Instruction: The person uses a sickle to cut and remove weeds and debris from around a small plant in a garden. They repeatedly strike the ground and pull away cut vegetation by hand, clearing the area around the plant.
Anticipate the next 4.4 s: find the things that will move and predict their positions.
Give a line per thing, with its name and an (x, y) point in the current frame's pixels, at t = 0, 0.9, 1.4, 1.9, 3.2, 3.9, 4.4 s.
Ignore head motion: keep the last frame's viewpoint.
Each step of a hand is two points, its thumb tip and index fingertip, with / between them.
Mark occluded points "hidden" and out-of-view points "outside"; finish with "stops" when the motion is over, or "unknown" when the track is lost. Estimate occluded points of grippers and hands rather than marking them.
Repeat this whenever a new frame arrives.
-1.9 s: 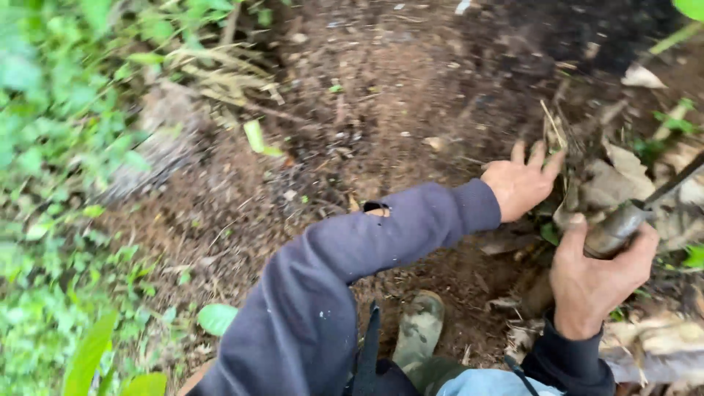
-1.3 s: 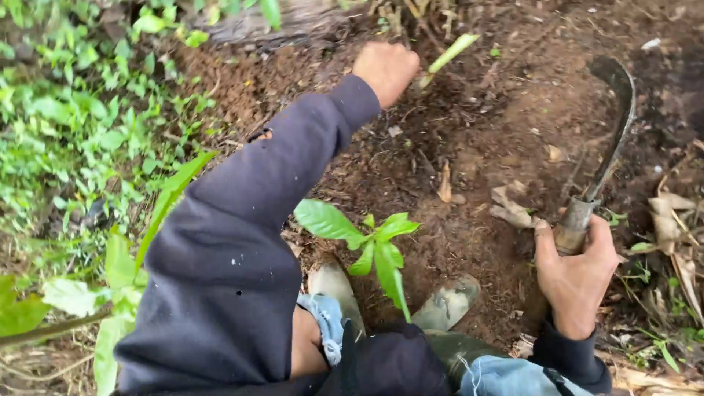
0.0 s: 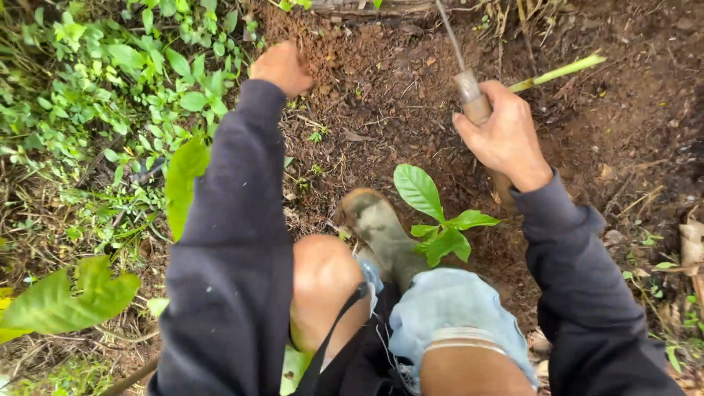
sickle with wooden handle: (464, 73) outside outside (453, 4) (408, 37) (415, 38) (412, 72)
left hand: (307, 81)/(306, 76) (373, 17)/(376, 9) (371, 17)/outside (369, 11)/outside (321, 6)/outside (351, 15)/outside (331, 5)/outside
right hand: (460, 116)/(474, 104) outside outside (432, 40)/(435, 40) (399, 69)/(405, 78) (412, 72)/(419, 77) (408, 111)/(427, 110)

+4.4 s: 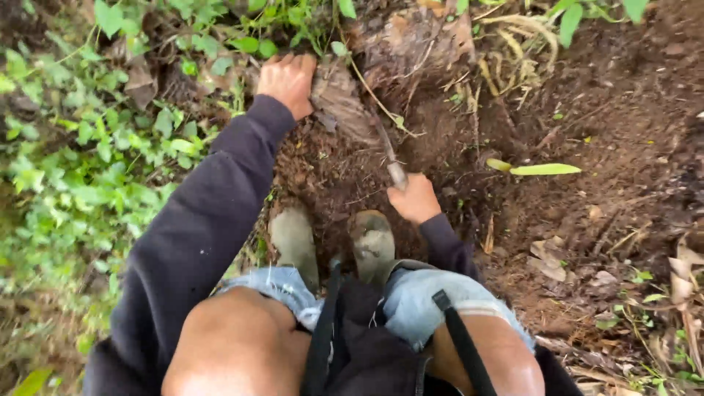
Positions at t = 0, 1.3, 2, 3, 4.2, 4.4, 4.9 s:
sickle with wooden handle: (389, 152) (414, 125) (386, 100) (299, 65) (247, 6) (270, 61) (280, 122)
left hand: (294, 89)/(306, 63) (251, 111)/(242, 63) (249, 103)/(252, 46) (249, 96)/(268, 74) (197, 103)/(242, 45) (179, 94)/(193, 40) (211, 94)/(215, 58)
right hand: (390, 190)/(409, 192) (406, 163)/(421, 172) (386, 140)/(392, 137) (292, 122)/(303, 120) (246, 52)/(255, 67) (262, 102)/(284, 97) (252, 156)/(255, 157)

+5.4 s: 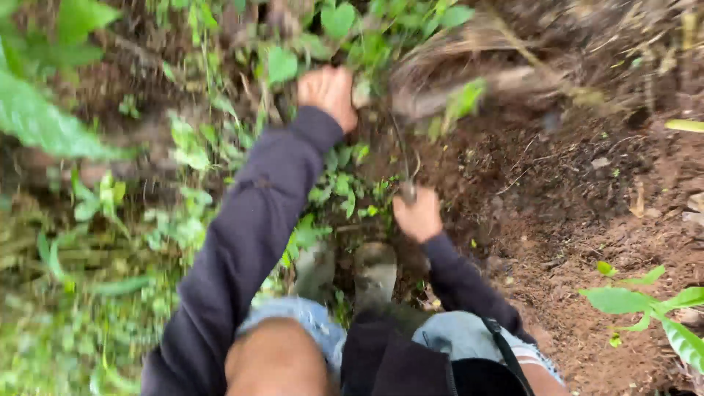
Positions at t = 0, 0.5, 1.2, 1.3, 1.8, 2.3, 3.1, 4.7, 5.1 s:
sickle with wooden handle: (405, 171) (569, 232) (450, 146) (407, 147) (383, 197) (389, 185) (444, 158) (388, 219) (404, 228)
long rotten log: (176, 141) (176, 141) (176, 141) (176, 141) (176, 141) (176, 141) (176, 141) (135, 157) (131, 166)
left hand: (343, 109)/(340, 100) (325, 92)/(329, 80) (307, 129)/(308, 80) (307, 122)/(311, 88) (288, 99)/(286, 64) (271, 61)/(257, 29) (290, 85)/(275, 36) (296, 118)/(289, 112) (288, 118)/(284, 114)
right hand: (399, 198)/(407, 210) (486, 200)/(481, 202) (405, 192)/(407, 195) (390, 195)/(393, 192) (390, 219)/(396, 228) (388, 208)/(398, 216) (421, 204)/(427, 202) (428, 244)/(423, 247) (434, 242)/(428, 228)

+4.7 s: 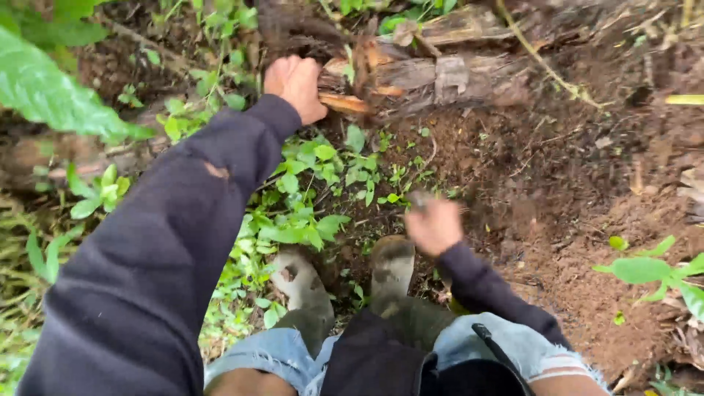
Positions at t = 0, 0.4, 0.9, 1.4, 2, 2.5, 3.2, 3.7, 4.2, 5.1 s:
sickle with wooden handle: (418, 198) (433, 207) (394, 177) (386, 179) (393, 177) (399, 189) (418, 162) (443, 118) (378, 169) (375, 172)
long rotten log: (154, 134) (153, 141) (141, 150) (137, 149) (150, 147) (126, 152) (89, 158) stops
splintered chunk of rotten wood: (385, 82) (385, 82) (385, 82) (385, 82) (385, 82) (385, 82) (385, 82) (335, 72) (319, 66) (305, 63)
left hand: (313, 102)/(307, 95) (306, 101)/(302, 97) (304, 108)/(298, 102) (290, 113)/(283, 104) (285, 122)/(279, 110) (291, 88)/(271, 48) (320, 144)/(309, 137) (298, 87)/(293, 80) (288, 70)/(295, 68) (280, 86)/(284, 74)
right hand: (462, 221)/(458, 223) (466, 219)/(458, 206) (393, 213)/(400, 206) (390, 213)/(400, 212) (402, 211)/(412, 201) (408, 222)/(422, 223) (408, 209)/(414, 193) (402, 162)/(405, 157) (392, 199)/(398, 209) (386, 208)/(385, 203)

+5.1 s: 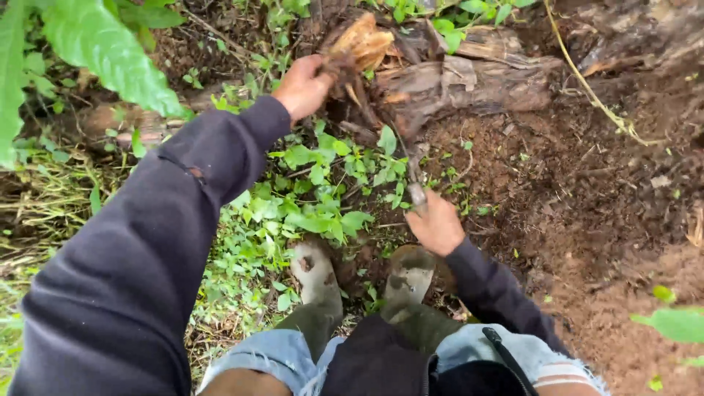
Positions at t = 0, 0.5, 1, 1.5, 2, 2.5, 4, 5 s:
sickle with wooden handle: (412, 174) (427, 130) (334, 144) (337, 157) (375, 163) (341, 183) (275, 211) (272, 195)
long rotten log: (160, 121) (160, 121) (178, 118) (178, 129) (168, 142) (160, 151) (116, 155) (109, 106)
splintered chunk of rotten wood: (361, 57) (345, 90) stops
left hand: (334, 79)/(339, 68) (282, 127)/(224, 78) (217, 150)/(200, 100) (215, 147)/(205, 106) (233, 141)/(226, 112) (232, 168)/(229, 141) (205, 133)/(199, 126) (193, 117)/(189, 114)
right hand: (418, 212)/(418, 206) (418, 189)/(429, 180) (342, 182)/(350, 184) (353, 190)/(365, 185) (388, 202)/(397, 197) (340, 214)/(348, 205) (279, 231)/(283, 242) (266, 248)/(278, 265)

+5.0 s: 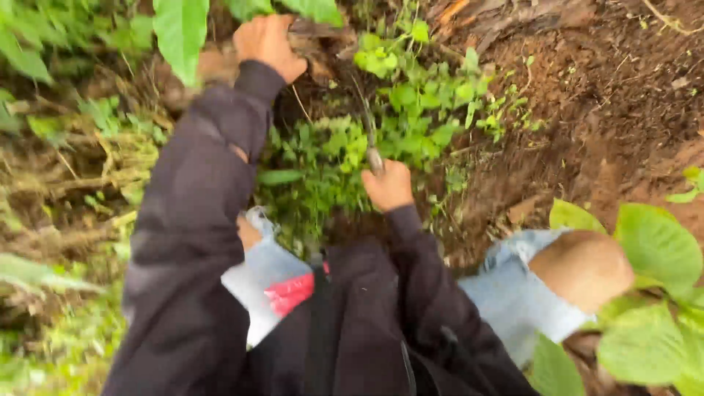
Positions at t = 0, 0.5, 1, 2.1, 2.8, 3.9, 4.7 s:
sickle with wooden handle: (371, 137) (361, 146) (361, 123) (371, 155) (460, 117) (371, 128) (350, 159)
long rotten log: (253, 57) (247, 59) (231, 27) (245, 52) (245, 49) (257, 65) (250, 90)
left hand: (295, 75)/(290, 72) (291, 67)/(287, 42) (283, 53)/(265, 47) (288, 40)/(266, 53) (272, 52)/(258, 54) (267, 90)/(266, 84) (259, 91)/(259, 82)
right hand: (368, 188)/(382, 200) (364, 191)/(366, 201) (362, 178)/(366, 186) (372, 180)/(376, 193) (388, 159)/(382, 176) (368, 167)/(372, 180) (357, 174)/(362, 181)

